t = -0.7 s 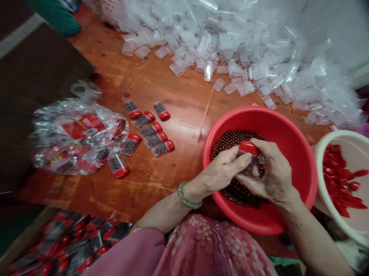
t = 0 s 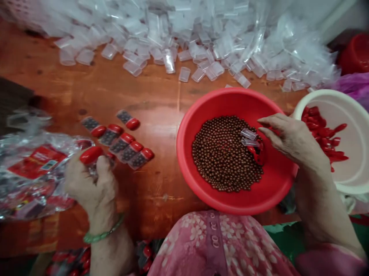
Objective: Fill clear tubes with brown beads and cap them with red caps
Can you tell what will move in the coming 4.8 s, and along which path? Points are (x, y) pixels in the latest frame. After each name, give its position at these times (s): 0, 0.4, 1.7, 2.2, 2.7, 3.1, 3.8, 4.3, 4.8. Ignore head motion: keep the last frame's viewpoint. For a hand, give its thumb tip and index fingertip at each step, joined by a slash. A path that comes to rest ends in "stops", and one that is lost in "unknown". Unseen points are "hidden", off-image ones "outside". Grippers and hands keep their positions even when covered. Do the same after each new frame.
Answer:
bead-filled clear tube with red cap: (92, 161) (116, 154) stops
clear plastic tube: hidden (248, 136) (213, 144) (218, 150) (215, 148) (220, 147) (211, 145) stops
left hand: (110, 157)/(111, 149) (143, 130)/(160, 137) (203, 147)/(202, 121) (224, 158)/(220, 132) (226, 157)/(225, 148) (232, 158)/(230, 146) (225, 149)/(220, 139) (225, 150)/(220, 140) (228, 153)/(222, 144)
right hand: (259, 129)/(252, 125) (245, 136)/(246, 134) (215, 156)/(205, 143) (233, 156)/(218, 137) (237, 137)/(231, 132) (240, 134)/(234, 131) (246, 148)/(243, 145) (245, 145)/(246, 141) (248, 135)/(245, 128)

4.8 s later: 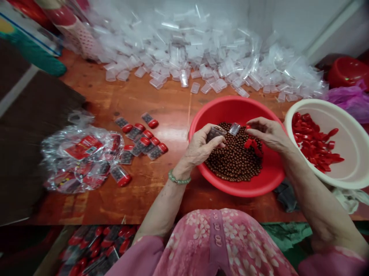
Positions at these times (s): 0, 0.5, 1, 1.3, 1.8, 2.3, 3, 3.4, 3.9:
clear plastic tube: (216, 135) (212, 133) (213, 132) (214, 134) (213, 133) (208, 130) (210, 120) (214, 122) (217, 125)
red cap: (247, 126) (231, 126) (225, 129) (227, 117) (222, 127) (229, 121) (233, 117) (233, 114) (231, 115)
left hand: (227, 138)/(223, 134) (225, 136)/(221, 133) (224, 138)/(222, 133) (225, 139)/(226, 136) (227, 139)/(226, 137) (218, 143)/(223, 126) (220, 127)/(225, 121) (224, 130)/(229, 123) (225, 135)/(232, 127)
right hand: (244, 131)/(242, 127) (237, 125)/(240, 121) (226, 137)/(225, 130) (230, 122)/(227, 113) (230, 134)/(222, 125) (235, 129)/(230, 117) (237, 123)/(236, 112) (237, 121)/(236, 109) (236, 122)/(234, 111)

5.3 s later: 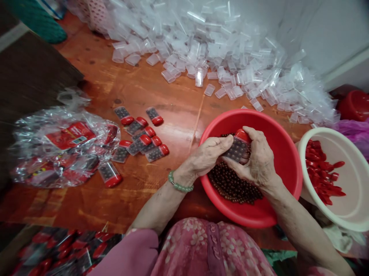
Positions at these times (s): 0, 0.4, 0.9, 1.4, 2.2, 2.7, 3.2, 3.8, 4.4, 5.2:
clear plastic tube: (236, 150) (237, 152) (196, 144) (115, 148) stops
red cap: (242, 136) (242, 138) (197, 131) (117, 137) stops
clear plastic tube: (246, 144) (246, 144) (246, 144) (243, 141) hidden hidden (221, 161) (237, 158) (235, 159) (247, 169)
left hand: (240, 140)/(246, 151) (239, 131)/(251, 148) (207, 141)/(207, 136) (185, 138)/(182, 126) (212, 145)/(208, 126) (212, 146)/(209, 127) (213, 146)/(210, 127) (239, 168)/(241, 145) (244, 168)/(243, 156) (257, 180)/(258, 174)
right hand: (222, 157)/(240, 126) (225, 157)/(241, 132) (244, 151)/(248, 122) (237, 142)/(246, 138) (247, 143)/(240, 142) (226, 150)/(222, 152) (221, 171)/(213, 160) (242, 170)/(232, 152) (245, 167)/(248, 161) (264, 164)/(262, 160)

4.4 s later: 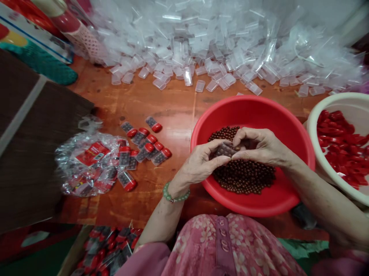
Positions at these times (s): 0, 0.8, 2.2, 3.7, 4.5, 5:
clear plastic tube: (225, 150) (236, 159) (250, 174) (242, 161) (236, 160) (234, 156)
red cap: hidden (265, 146) (259, 160) (245, 153) (241, 152) (236, 148)
left hand: (233, 159)/(234, 146) (245, 169)/(246, 163) (263, 181)/(263, 175) (249, 166)/(243, 170) (255, 164)/(245, 169) (253, 157)/(244, 164)
right hand: (231, 158)/(237, 151) (268, 150)/(267, 146) (257, 162)/(252, 160) (246, 157)/(241, 154) (231, 171)/(237, 141) (229, 168)/(233, 138)

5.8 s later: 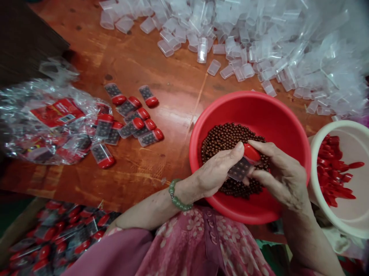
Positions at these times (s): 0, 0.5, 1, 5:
red cap: (251, 153) (254, 157) (243, 153) hidden
left hand: (252, 140)/(253, 174) (251, 144)/(250, 179) (238, 134)/(243, 174) (256, 76)/(264, 61)
right hand: (244, 171)/(247, 142) (252, 161)/(252, 147) (226, 181)/(241, 143) (266, 59)/(256, 68)

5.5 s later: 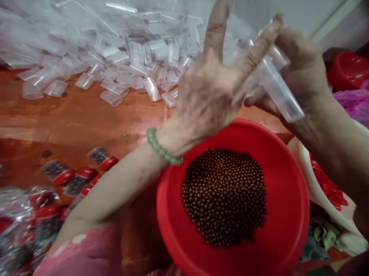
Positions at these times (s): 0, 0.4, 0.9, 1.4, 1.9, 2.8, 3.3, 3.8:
bunch of empty clear tubes: (266, 73) (232, 160) (221, 163) stops
bunch of empty clear tubes: hidden (199, 109) (199, 109) (212, 112) (215, 108) (210, 193) stops
bunch of empty clear tubes: hidden hidden hidden hidden hidden (208, 90) (216, 93) (215, 88)
left hand: (252, 82)/(247, 42) (219, 172)/(244, 149) (199, 120)/(196, 99) (208, 122)/(210, 112) (211, 116)/(211, 107) (208, 114)/(201, 85) (211, 110)/(208, 83) unknown
right hand: (265, 31)/(233, 47) (240, 147)/(224, 138) (218, 117)/(212, 95) (211, 127)/(202, 107) (215, 117)/(207, 106) (232, 115)/(228, 87) (218, 109)/(223, 79) (212, 99)/(210, 84)

